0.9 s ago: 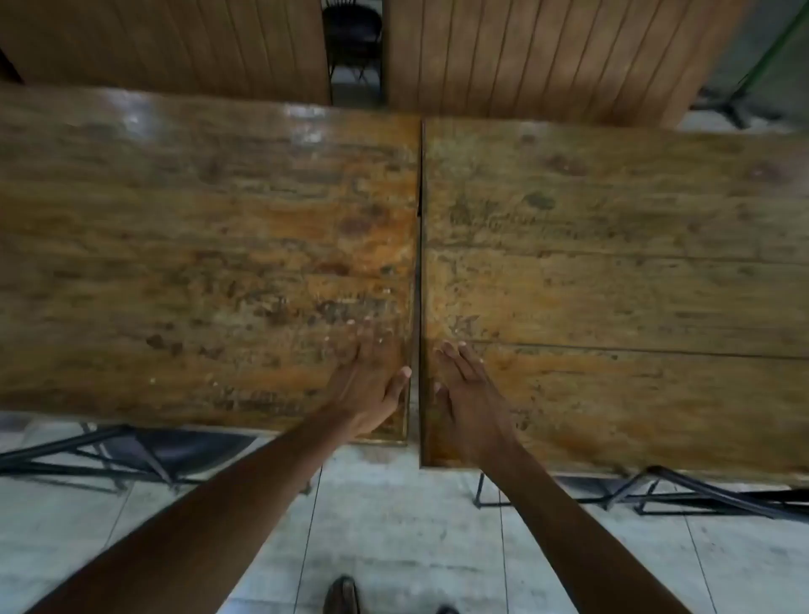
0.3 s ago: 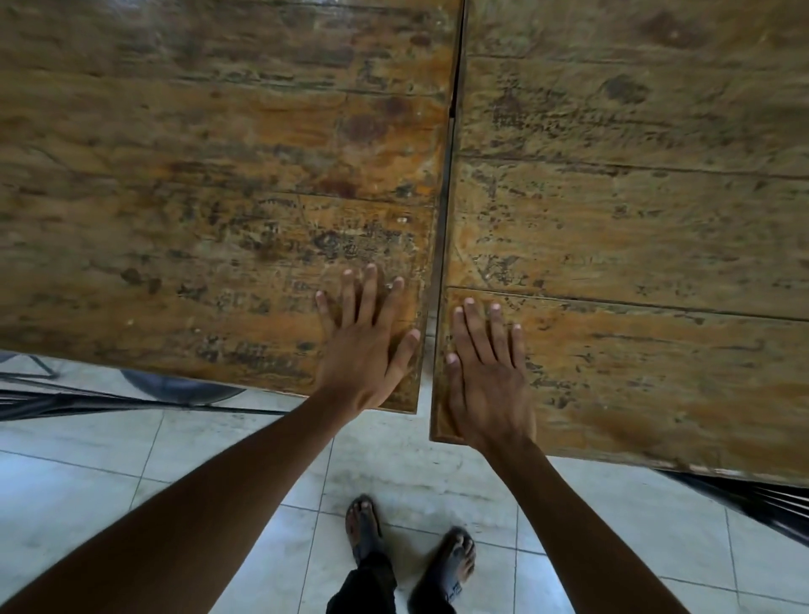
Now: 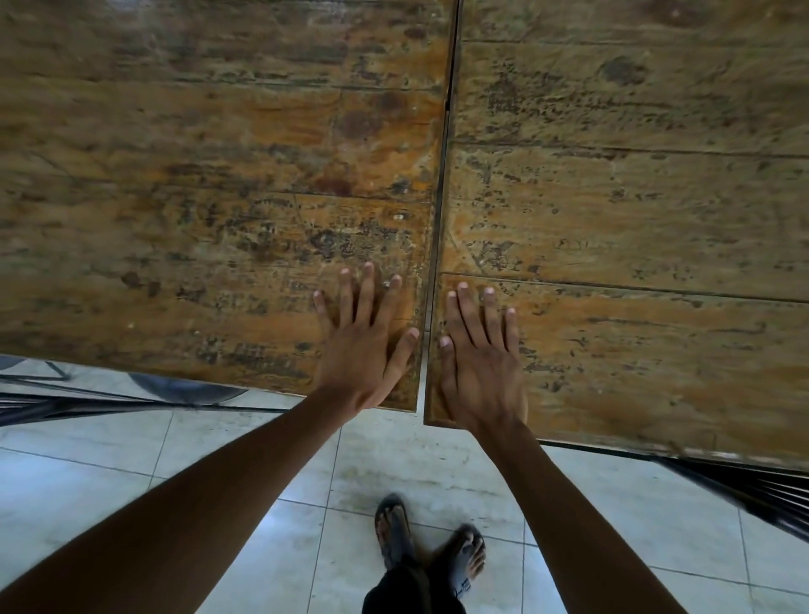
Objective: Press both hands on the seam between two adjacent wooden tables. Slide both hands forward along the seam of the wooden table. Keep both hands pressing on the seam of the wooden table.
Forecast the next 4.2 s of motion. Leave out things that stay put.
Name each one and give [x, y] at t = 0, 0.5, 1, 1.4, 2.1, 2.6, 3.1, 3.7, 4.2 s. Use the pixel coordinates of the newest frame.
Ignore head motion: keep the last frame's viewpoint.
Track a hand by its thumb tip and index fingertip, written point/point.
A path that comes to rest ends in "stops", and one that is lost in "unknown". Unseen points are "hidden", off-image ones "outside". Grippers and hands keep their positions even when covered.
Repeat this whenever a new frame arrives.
olive-brown wooden plank table: [635, 203] [625, 201] [764, 229] [764, 229] hidden hidden hidden hidden hidden
left hand: [413, 328]/[394, 277] [412, 327]/[394, 277] [308, 315]/[285, 235] unknown
right hand: [450, 337]/[459, 294] [444, 325]/[454, 282] [336, 337]/[338, 262] outside outside outside outside outside outside

